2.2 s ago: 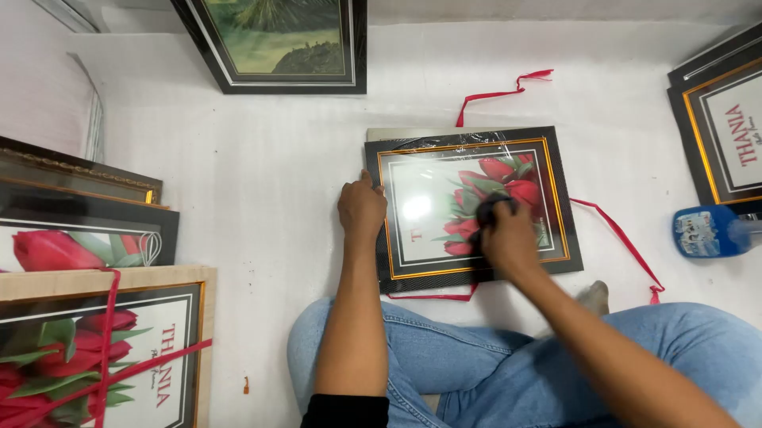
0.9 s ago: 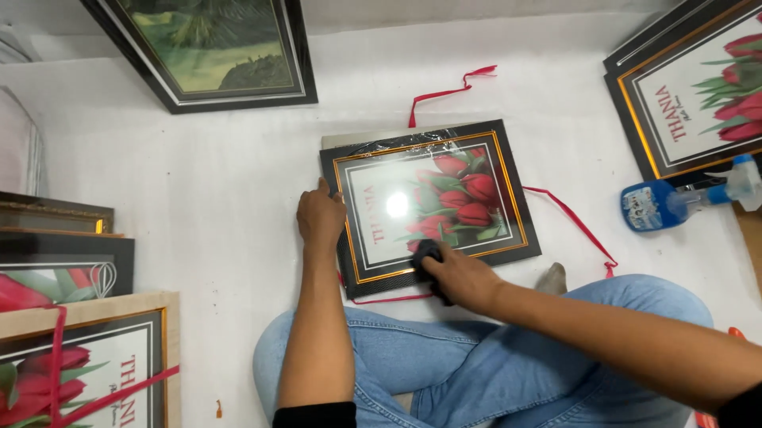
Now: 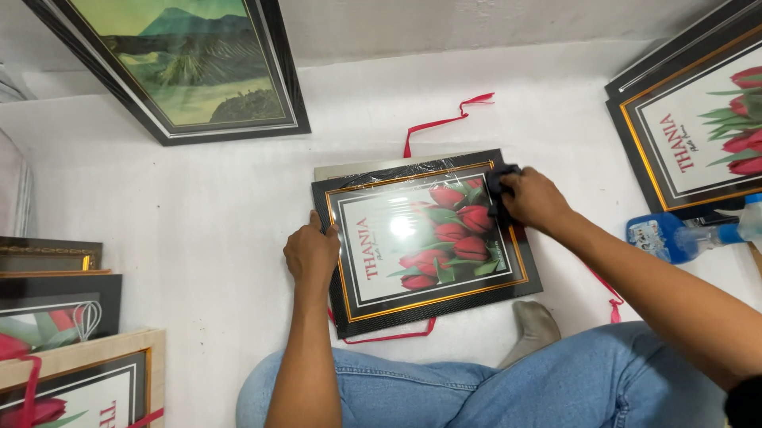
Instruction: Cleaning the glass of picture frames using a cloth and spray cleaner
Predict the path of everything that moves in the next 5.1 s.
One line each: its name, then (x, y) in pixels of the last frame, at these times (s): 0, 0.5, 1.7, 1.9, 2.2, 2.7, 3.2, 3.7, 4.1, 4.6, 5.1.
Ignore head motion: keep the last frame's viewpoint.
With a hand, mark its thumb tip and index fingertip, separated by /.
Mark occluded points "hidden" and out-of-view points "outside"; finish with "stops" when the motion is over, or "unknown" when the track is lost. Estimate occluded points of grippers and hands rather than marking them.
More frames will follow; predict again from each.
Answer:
dark cleaning cloth: (500, 185) (494, 174) (520, 261) (443, 270) (340, 211) (377, 301) (427, 284) (481, 172) (378, 187) (504, 151) (530, 253)
left hand: (331, 228)/(315, 219) (333, 229)/(317, 219) (329, 230)/(320, 214) (322, 232)/(321, 213) (319, 238)/(318, 215) (322, 232)/(314, 204) (390, 219)/(360, 185) (388, 221)/(355, 189) (383, 223)/(355, 187) (388, 222)/(357, 189) (385, 216)/(356, 190)
right hand: (506, 197)/(504, 181) (502, 183)/(499, 170) (523, 270)/(526, 259) (440, 291)/(438, 270) (344, 228)/(337, 212) (398, 315)/(381, 305) (431, 300)/(423, 279) (478, 184)/(479, 163) (388, 196)/(379, 183) (512, 167)/(501, 159) (534, 277)/(524, 263)

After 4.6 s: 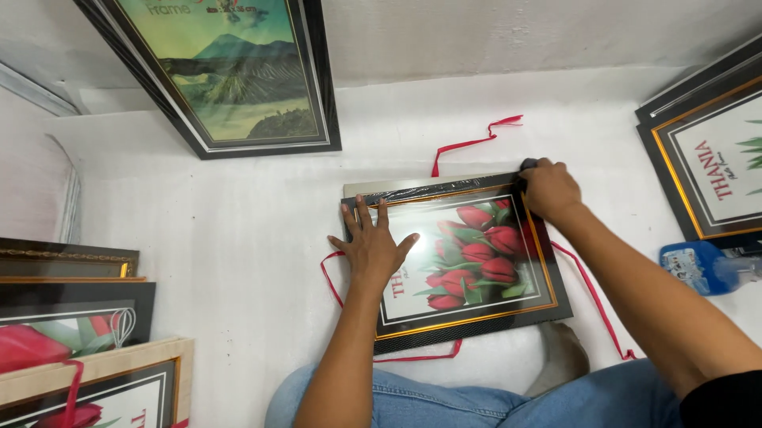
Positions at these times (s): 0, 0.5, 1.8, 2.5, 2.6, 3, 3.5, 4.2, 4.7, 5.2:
dark cleaning cloth: (527, 170) (552, 273) (409, 284) (427, 244) (409, 265) (488, 238) (515, 169) (476, 249) (330, 195) (405, 237)
left hand: (411, 237)/(381, 203) (408, 231)/(380, 204) (391, 219)/(383, 208) (388, 212)/(382, 207) (390, 213)/(382, 208) (392, 217)/(382, 208) (394, 218)/(382, 207) (400, 220)/(380, 202) (399, 229)/(382, 228) (391, 209)/(384, 199)
right hand: (536, 186)/(524, 178) (557, 298)/(546, 283) (380, 310)/(367, 291) (408, 271)/(400, 248) (376, 288)/(367, 271) (505, 264)/(480, 252) (523, 190)/(510, 173) (477, 246)/(478, 224) (337, 208)/(327, 194) (424, 236)/(417, 225)

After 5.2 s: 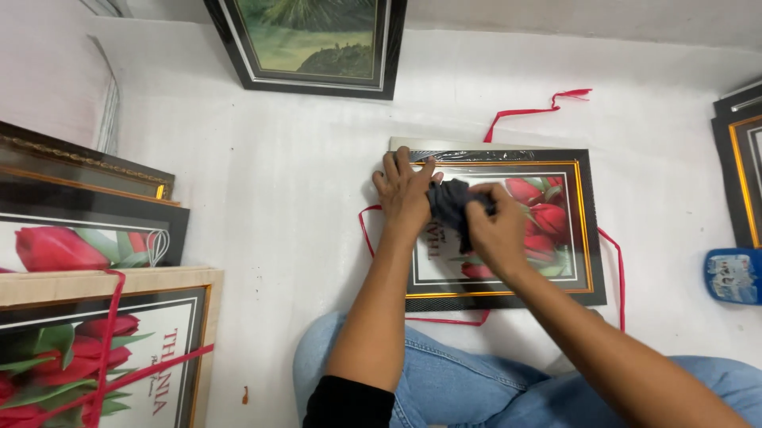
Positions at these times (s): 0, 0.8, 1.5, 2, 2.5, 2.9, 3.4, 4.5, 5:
dark cleaning cloth: (454, 204) (528, 268) (569, 219) (442, 221) (578, 162) (587, 258) (423, 266) (566, 163) (593, 283)
black and gold picture frame with tulip print: (497, 227) (494, 234) (494, 240) (501, 241) (500, 244) (496, 236) (500, 237) (500, 246) (498, 240)
left hand: (440, 172)/(431, 161) (447, 189)/(433, 165) (437, 184)/(433, 169) (452, 174)/(438, 171) (451, 175)/(434, 170) (451, 176)/(436, 167) (447, 177)/(435, 170) (455, 189)/(431, 172) (455, 187)/(432, 169)
right hand: (475, 207)/(469, 194) (530, 298)/(531, 280) (575, 243)/(583, 226) (437, 249)/(433, 224) (592, 181)/(586, 158) (603, 286)/(592, 257) (427, 298)/(414, 272) (567, 182)/(559, 157) (589, 303)/(589, 285)

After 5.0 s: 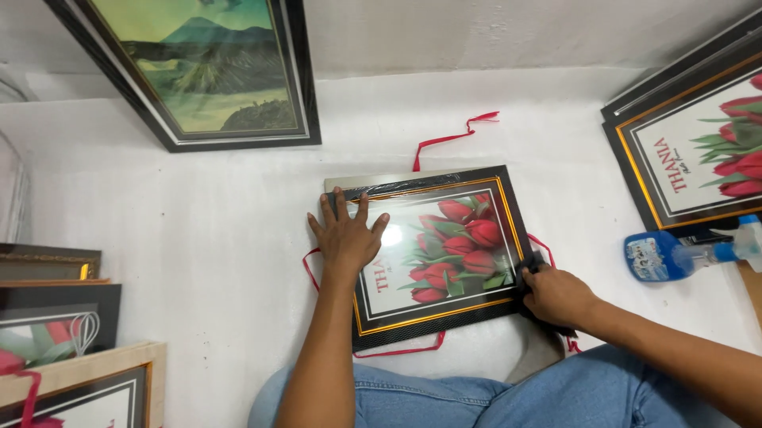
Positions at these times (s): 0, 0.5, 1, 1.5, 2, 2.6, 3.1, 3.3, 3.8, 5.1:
dark cleaning cloth: (530, 278) (359, 271) (426, 264) (558, 226) (403, 265) (379, 302) (522, 274) (442, 299) (383, 259) (530, 255)
right hand: (529, 297)/(527, 280) (380, 297)/(362, 277) (445, 285)/(430, 266) (553, 215)/(557, 195) (383, 299)/(362, 273) (367, 328)/(345, 316) (551, 282)/(521, 267) (468, 324)/(435, 308) (351, 284)/(355, 282) (533, 279)/(520, 254)

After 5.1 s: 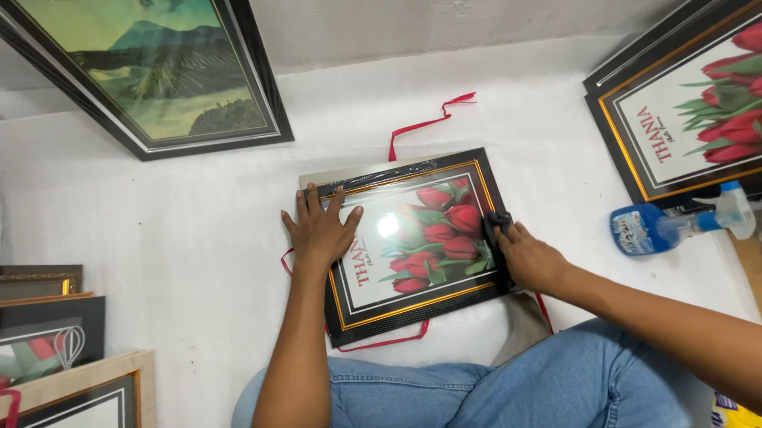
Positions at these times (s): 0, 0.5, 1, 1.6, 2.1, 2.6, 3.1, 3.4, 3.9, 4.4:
dark cleaning cloth: (497, 235) (420, 248) (374, 285) (539, 286) (555, 277) stops
black and gold picture frame with tulip print: (407, 244) (419, 240) (418, 242) (401, 235) (419, 232) (419, 228) (418, 229) (420, 220) (423, 218) (446, 241)
left hand: (356, 206)/(339, 191) (347, 200)/(339, 192) (350, 202)/(338, 192) (351, 209)/(331, 191) (342, 252)/(319, 252) (333, 249)/(321, 262) (329, 244)/(328, 265) (321, 234)/(318, 256) (277, 222)/(296, 257) (285, 228)/(288, 270)
right hand: (515, 258)/(501, 233) (406, 274)/(390, 256) (364, 319)/(347, 311) (564, 274)/(552, 255) (511, 202)/(518, 187) (502, 203)/(511, 200) (501, 202)/(514, 200) (511, 184)/(521, 186) (547, 150)/(574, 131) (383, 185)/(359, 113)

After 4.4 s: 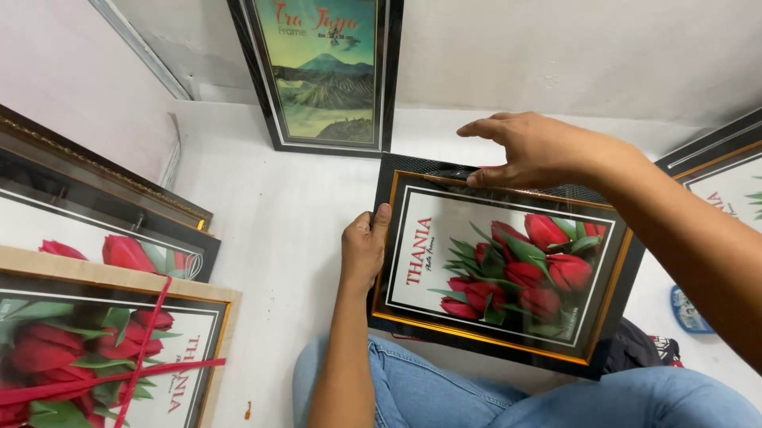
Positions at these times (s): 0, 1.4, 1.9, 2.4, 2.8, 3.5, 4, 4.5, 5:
dark cleaning cloth: (635, 350) (635, 350) (635, 350) (635, 350) (635, 350) (589, 348) (593, 318) (516, 269) (494, 274)
black and gold picture frame with tulip print: (502, 264) hidden hidden (327, 78) (322, 89) stops
left hand: (388, 206)/(378, 241) (304, 188)/(331, 195) (311, 186)/(342, 191) (319, 187)/(349, 183) (383, 203)/(380, 205) (389, 240)/(372, 236) (391, 223)/(377, 219) (495, 274)/(478, 252) (479, 241)/(486, 247)

